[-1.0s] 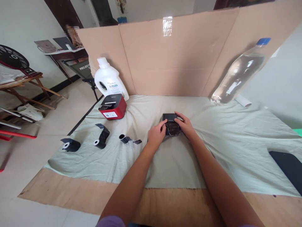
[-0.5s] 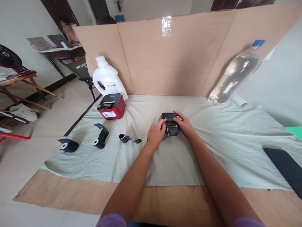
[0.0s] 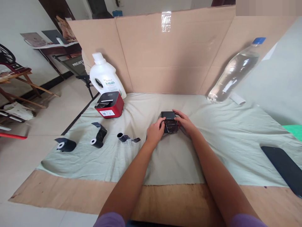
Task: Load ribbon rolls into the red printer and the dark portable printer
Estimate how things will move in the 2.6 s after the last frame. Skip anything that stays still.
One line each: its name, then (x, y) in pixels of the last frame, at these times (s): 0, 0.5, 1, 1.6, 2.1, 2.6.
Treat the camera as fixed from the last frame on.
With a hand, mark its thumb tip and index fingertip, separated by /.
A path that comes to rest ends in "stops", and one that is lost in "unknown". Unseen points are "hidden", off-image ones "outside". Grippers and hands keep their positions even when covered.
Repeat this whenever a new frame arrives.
left hand: (163, 123)/(165, 119) (163, 123)/(165, 119) (163, 123)/(163, 118) (163, 123)/(162, 118) (165, 127)/(162, 117) (172, 134)/(169, 117)

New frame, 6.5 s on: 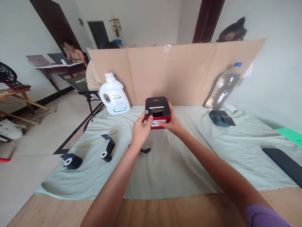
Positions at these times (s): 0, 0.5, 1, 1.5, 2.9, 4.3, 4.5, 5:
red printer with black lid: (158, 112) (180, 128) (178, 127) (177, 128) (179, 132) stops
left hand: (151, 116)/(150, 112) (171, 136)/(166, 126) (170, 137)/(164, 127) (169, 138)/(163, 127) (170, 139)/(165, 130) (171, 140)/(167, 130) (170, 140)/(166, 132) (167, 140)/(169, 134)

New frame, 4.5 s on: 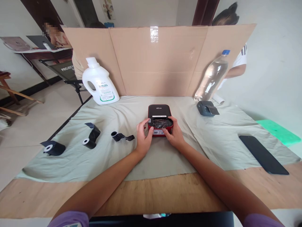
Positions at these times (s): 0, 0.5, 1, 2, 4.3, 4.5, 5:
thin black ribbon roll: (116, 136) (116, 136) (116, 136) (116, 136) (120, 123) (154, 109) (158, 115)
left hand: (151, 127)/(149, 119) (149, 127)/(151, 121) (150, 128)/(152, 123) (150, 129)/(151, 122) (148, 130)/(150, 122) (149, 132)/(151, 122) (148, 133)/(149, 118)
right hand: (163, 128)/(168, 117) (163, 128)/(168, 118) (163, 128)/(168, 117) (160, 117)/(157, 117) (122, 119)/(127, 116) (153, 106)/(153, 105) (162, 113)/(158, 114)

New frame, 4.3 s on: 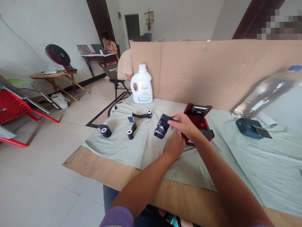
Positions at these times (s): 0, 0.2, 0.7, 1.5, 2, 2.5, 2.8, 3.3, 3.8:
thin black ribbon roll: (163, 124) (196, 117) (193, 124) hidden hidden hidden hidden hidden hidden
left hand: (182, 137)/(185, 129) (183, 139)/(186, 129) (183, 140)/(186, 125) (194, 143)/(200, 133) (194, 144)/(201, 133) (181, 121)/(178, 117) (189, 124)/(189, 116) (182, 119)/(182, 115) (152, 114)/(153, 110)
right hand: (168, 121)/(170, 119) (197, 115)/(196, 114) (198, 122)/(193, 122) (209, 107)/(211, 107) (208, 125)/(207, 116) stops

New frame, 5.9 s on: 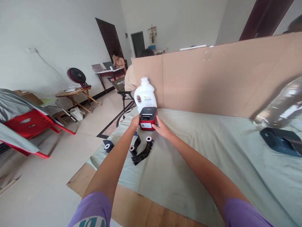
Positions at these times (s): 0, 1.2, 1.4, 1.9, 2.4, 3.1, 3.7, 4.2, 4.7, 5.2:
dark portable printer: (282, 141) (258, 145) (256, 145) (203, 149) (205, 152) (207, 153) (206, 153) (205, 153) (207, 153) (205, 149)
left hand: (139, 116)/(142, 117) (175, 166)/(176, 154) (175, 166)/(176, 154) (175, 167)/(176, 154) (183, 162)/(182, 151) (204, 165)/(199, 146) (205, 168)/(195, 145) (206, 167)/(196, 150) (205, 166)/(196, 143) (203, 162)/(196, 143)

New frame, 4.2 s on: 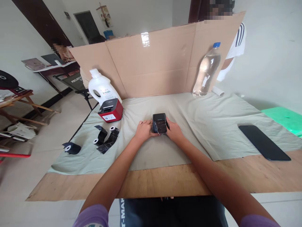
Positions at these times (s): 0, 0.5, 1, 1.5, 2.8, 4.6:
black ribbon roll with white core and long tail: (114, 131) (114, 131) (114, 131) (114, 131) (114, 131) (135, 119)
left hand: (160, 133)/(155, 124) (160, 133)/(154, 119) stops
right hand: (165, 125)/(166, 117) (168, 121)/(165, 116) (166, 112)/(163, 108) (162, 121)/(161, 118) (120, 122)/(122, 119) (132, 116)/(131, 110)

